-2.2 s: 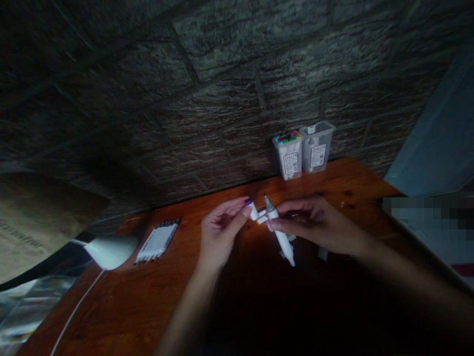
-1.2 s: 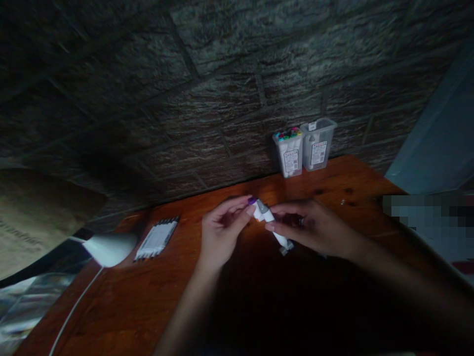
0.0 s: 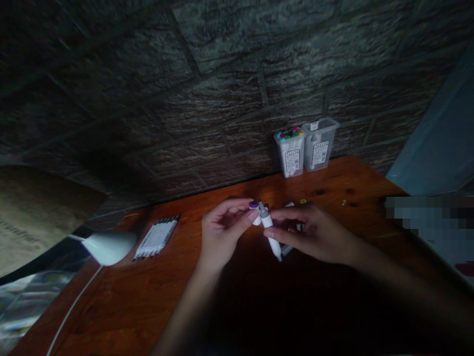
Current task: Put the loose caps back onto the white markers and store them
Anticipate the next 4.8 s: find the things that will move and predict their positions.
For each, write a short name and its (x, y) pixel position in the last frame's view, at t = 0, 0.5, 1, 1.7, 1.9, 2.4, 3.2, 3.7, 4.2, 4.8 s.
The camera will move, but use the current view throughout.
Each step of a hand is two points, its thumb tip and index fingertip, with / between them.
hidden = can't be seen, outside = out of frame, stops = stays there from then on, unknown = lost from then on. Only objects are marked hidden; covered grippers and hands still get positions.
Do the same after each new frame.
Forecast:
white dual-tip marker: (270, 232) (271, 234) (281, 218) (279, 233) (280, 228) (297, 204) (328, 190) (328, 187) (316, 191) (307, 193)
white cap with purple end: (255, 212) (257, 213) (242, 198) (255, 207) (259, 207) (296, 175) (344, 163) (348, 162) (349, 170) (338, 171)
white cap with purple end: hidden hidden hidden hidden hidden (282, 233) (284, 235) (282, 228) (278, 216) (274, 219)
left hand: (257, 215)/(251, 203) (258, 215)/(253, 203) (239, 198)/(237, 191) (252, 206)/(252, 198) (254, 209)/(257, 201) (229, 193)/(237, 189) (279, 233)/(281, 234) (277, 236)/(280, 232) (272, 227)/(274, 216) (269, 226)/(274, 215)
right hand: (268, 237)/(262, 234) (268, 237)/(265, 238) (274, 220)/(270, 220) (270, 231)/(268, 237) (270, 230)/(271, 236) (301, 185)/(291, 199) (329, 152)/(336, 184) (335, 147)/(334, 181) (323, 156)/(315, 183) (307, 167)/(308, 182)

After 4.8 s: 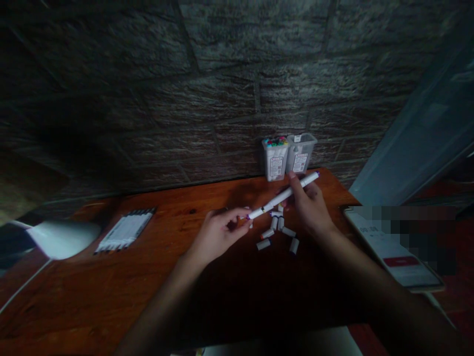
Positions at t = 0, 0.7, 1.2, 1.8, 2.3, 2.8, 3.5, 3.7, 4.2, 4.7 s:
white dual-tip marker: (284, 195) (267, 198) (259, 205) (295, 197) (301, 190) (300, 209) (309, 196) (306, 197) (305, 197) (303, 195)
white cap with purple end: (311, 178) (291, 195) (295, 189) (301, 181) (310, 170) (315, 189) (314, 184) (310, 185) (309, 187) (307, 184)
white cap with purple end: (255, 214) (243, 200) (242, 196) (290, 217) (292, 213) (287, 228) (305, 211) (302, 212) (302, 210) (299, 208)
left hand: (249, 221)/(254, 213) (240, 209)/(241, 198) (238, 203)/(237, 187) (218, 191)/(219, 183) (219, 193)/(219, 185) (224, 196)/(223, 186) (228, 199)/(227, 189) stops
right hand: (287, 171)/(287, 185) (281, 184)/(273, 190) (259, 205)/(255, 209) (312, 166)/(300, 204) (324, 158)/(308, 199) (329, 157)/(316, 198) (312, 163)/(306, 191) (313, 163)/(307, 192) (312, 165)/(304, 192) (311, 168)/(305, 196)

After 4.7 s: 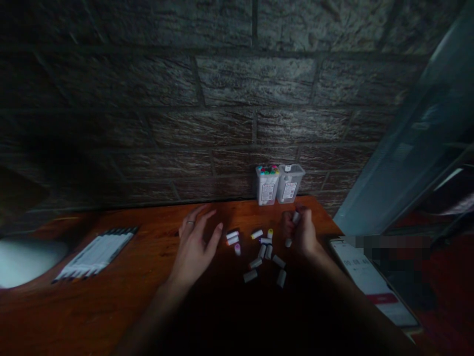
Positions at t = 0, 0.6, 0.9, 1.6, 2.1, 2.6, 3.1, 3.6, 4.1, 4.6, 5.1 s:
white dual-tip marker: (293, 227) (289, 213) (261, 221) (256, 220) (254, 219) (247, 249) (276, 151) (269, 166) hidden hidden hidden
white cap with purple end: (296, 217) (310, 201) (284, 213) (280, 212) (279, 213) hidden hidden hidden hidden hidden hidden
white cap with purple end: (289, 242) (267, 225) (237, 230) (230, 229) (227, 226) hidden hidden hidden hidden hidden hidden
left hand: (220, 228)/(219, 214) (222, 228)/(222, 217) (230, 235)/(233, 224) (225, 229)/(228, 228) (221, 226)/(223, 227) (223, 232)/(226, 219) (207, 227)/(213, 215) (215, 234)/(221, 227) (216, 233)/(221, 229) (202, 226)/(201, 221) (163, 235)/(149, 234)
right hand: (301, 202)/(294, 228) (300, 198)/(291, 207) (271, 216)/(271, 213) (276, 216)/(278, 205) (275, 217)/(276, 206) (245, 255)/(238, 246) (273, 149)/(277, 151) (269, 162)/(271, 156) (274, 161)/(272, 161) (280, 207)/(282, 221) (281, 207)/(282, 220)

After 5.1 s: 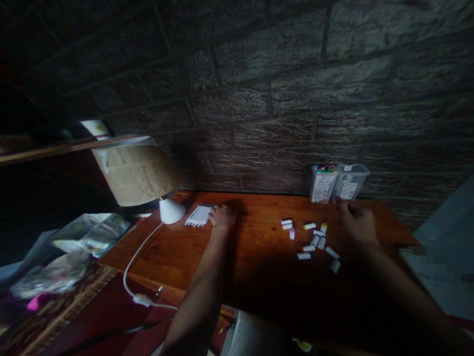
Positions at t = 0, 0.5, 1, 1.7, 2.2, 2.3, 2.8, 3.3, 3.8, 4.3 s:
white dual-tip marker: (210, 217) (233, 210) (264, 201) (273, 210) (279, 217) (282, 220) (287, 225) (288, 225) (279, 206) (277, 205)
white cap with purple end: (318, 232) (318, 232) (318, 232) (318, 219) (317, 208) (315, 207) (312, 209) (306, 214) (311, 208) (311, 209)

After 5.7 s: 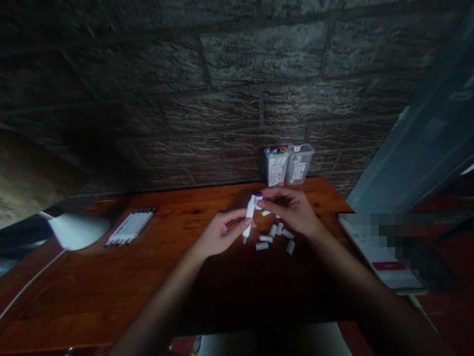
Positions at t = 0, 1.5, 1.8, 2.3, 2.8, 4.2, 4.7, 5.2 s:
white dual-tip marker: (249, 218) (245, 210) (246, 207) (244, 203) (266, 195) (262, 198) (301, 187) (301, 197)
white cap with purple end: (258, 201) (264, 209) (262, 211) (265, 210) hidden hidden (295, 206) (294, 212)
left hand: (250, 224)/(259, 223) (242, 215)/(246, 207) (242, 211)/(245, 202) (235, 199)/(237, 205) (226, 194)/(231, 196) (236, 201)/(239, 198) (225, 193)/(228, 199) (225, 194)/(229, 200)
right hand: (260, 207)/(259, 196) (258, 213)/(260, 212) (251, 212)/(248, 213) (253, 209)/(251, 213) (264, 194)/(259, 201) (261, 203)/(258, 199) (288, 177)/(292, 196) (290, 184)/(292, 198)

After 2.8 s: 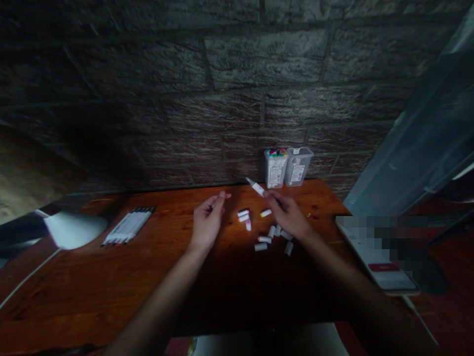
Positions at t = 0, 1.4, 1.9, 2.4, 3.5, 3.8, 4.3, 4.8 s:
white dual-tip marker: (266, 196) (262, 199) (301, 189) (300, 198) (296, 196) (295, 195) (277, 208) (236, 184)
white cap with purple end: hidden hidden (294, 207) (293, 214) (289, 210) (288, 210) (260, 221) (243, 212)
left hand: (227, 195)/(232, 196) (237, 201)/(239, 199) (225, 194)/(228, 200) (225, 194)/(229, 200) (233, 200)/(236, 209) (232, 200)/(233, 212) (250, 216)/(253, 208) (233, 199)/(236, 202)
right hand: (264, 195)/(259, 202) (261, 204)/(258, 200) (288, 179)/(291, 197) (289, 186)/(291, 200) unknown

